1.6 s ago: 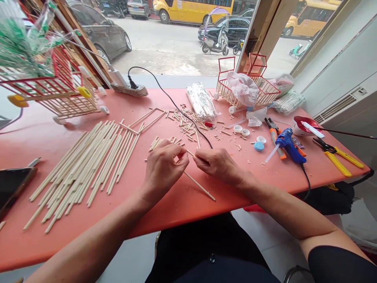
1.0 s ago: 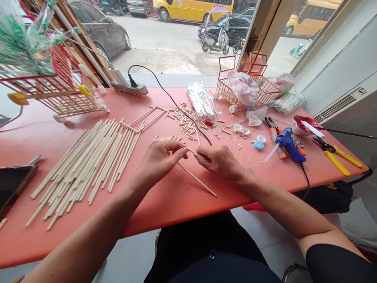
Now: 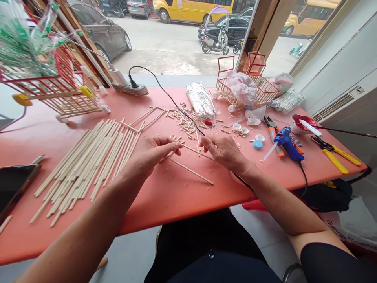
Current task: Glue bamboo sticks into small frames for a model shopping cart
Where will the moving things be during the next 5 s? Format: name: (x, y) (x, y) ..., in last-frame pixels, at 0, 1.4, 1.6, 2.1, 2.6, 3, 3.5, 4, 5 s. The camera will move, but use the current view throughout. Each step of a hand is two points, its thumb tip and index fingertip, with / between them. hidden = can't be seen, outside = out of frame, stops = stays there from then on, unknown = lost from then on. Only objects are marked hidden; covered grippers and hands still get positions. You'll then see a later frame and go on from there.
U-shaped bamboo stick frame: (190, 162) (191, 175) (191, 175) (191, 175) (191, 175) (191, 175) (191, 175) (191, 175) (193, 166)
left hand: (184, 144)/(181, 153) (172, 167)/(166, 166) (173, 176)/(172, 159) (174, 180)/(173, 165) (178, 164)/(181, 153) (198, 149)/(197, 153) (176, 145)/(180, 150) (183, 173)/(190, 160) (191, 190)/(193, 160)
right hand: (200, 138)/(201, 150) (202, 134)/(208, 146) (202, 135)/(208, 146) (199, 144)/(206, 147) (219, 157)/(224, 157) (230, 159)/(231, 160) (234, 156)/(234, 159) (216, 177)/(220, 159) (209, 180)/(213, 151)

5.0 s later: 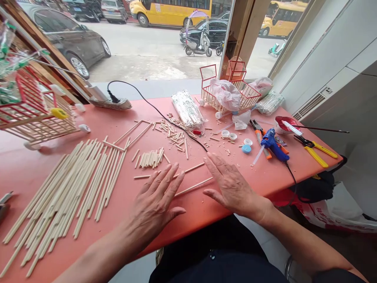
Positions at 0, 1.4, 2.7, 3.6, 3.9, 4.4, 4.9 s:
left hand: (185, 204)/(184, 173) (177, 206)/(173, 177) (194, 190)/(196, 171) (200, 206)/(201, 178) (201, 206)/(201, 178) (185, 188)/(180, 155) (192, 201)/(183, 165)
right hand: (202, 191)/(204, 160) (188, 209)/(188, 174) (210, 180)/(210, 179) (207, 183)/(204, 166) (200, 198)/(198, 170) (201, 194)/(199, 167) (199, 198)/(198, 169)

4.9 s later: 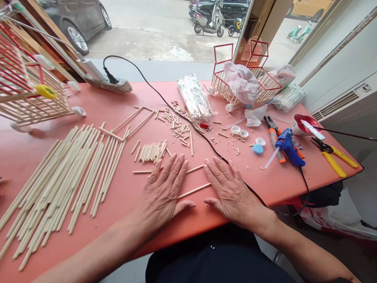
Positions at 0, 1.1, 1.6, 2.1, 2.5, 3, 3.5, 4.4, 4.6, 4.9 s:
short bamboo stick: (191, 143) (191, 143) (191, 143) (191, 143) (191, 143) (191, 143) (192, 141) (224, 172) (219, 172) (219, 172)
left hand: (195, 200)/(188, 162) (183, 196)/(178, 161) (174, 205)/(175, 180) (175, 206)/(175, 181) (174, 206)/(176, 181) (171, 205)/(170, 180) (167, 205)/(161, 181) (211, 184)/(205, 162) (210, 181)/(205, 160) (207, 182)/(204, 163)
right hand: (203, 198)/(204, 167) (183, 214)/(188, 174) (184, 214)/(188, 174) (188, 202)/(189, 173) (201, 183)/(194, 165) (205, 155)/(204, 147) (193, 143)/(196, 140) (232, 178)/(230, 180) (226, 176)/(226, 179) (224, 175)/(224, 179)

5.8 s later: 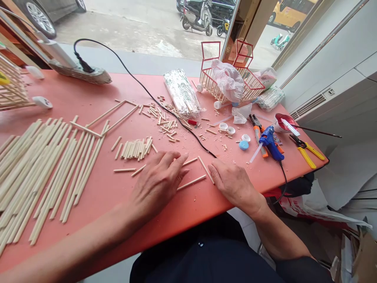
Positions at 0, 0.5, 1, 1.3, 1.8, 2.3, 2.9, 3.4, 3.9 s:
U-shaped bamboo stick frame: (179, 177) (177, 178) (177, 178) (177, 178) (184, 176) (184, 178) (168, 183) (161, 184) (161, 185)
blue hot glue gun: (268, 139) (268, 139) (268, 139) (268, 139) (268, 139) (267, 140) (287, 132) (228, 149) (225, 149)
left hand: (185, 167)/(186, 156) (169, 150)/(177, 146) (170, 146)/(177, 146) (190, 161)/(190, 159) (190, 160)/(188, 165) (191, 158)/(191, 162) (186, 156)/(184, 157) (179, 154)/(179, 153) (178, 157)/(179, 155)
right hand: (210, 166)/(212, 173) (210, 179)/(216, 181) (212, 176)/(216, 180) (211, 176)/(214, 179) (227, 167)/(227, 167) (268, 147)/(271, 141) (277, 141)/(268, 141) (235, 156)/(220, 166) (232, 156)/(221, 168)

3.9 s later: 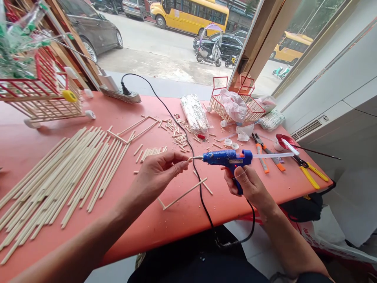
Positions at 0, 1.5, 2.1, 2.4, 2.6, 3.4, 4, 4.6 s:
right hand: (234, 166)/(224, 178) (235, 169)/(229, 181) (239, 169)/(230, 181) (239, 171)/(232, 183) (238, 170)/(234, 182) (237, 170)/(235, 182) (237, 171)/(230, 179) (236, 171)/(233, 180)

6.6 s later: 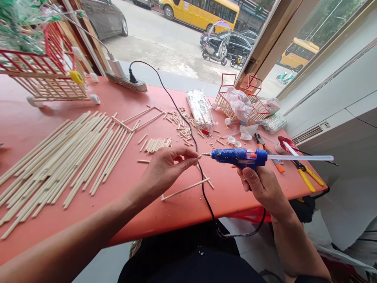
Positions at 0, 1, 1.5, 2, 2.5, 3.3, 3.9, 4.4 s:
right hand: (242, 165)/(237, 176) (252, 167)/(237, 180) (249, 170)/(239, 182) (248, 169)/(241, 181) (247, 169)/(239, 179) (248, 170)/(241, 181) (246, 168)/(240, 179) (248, 171)/(242, 182)

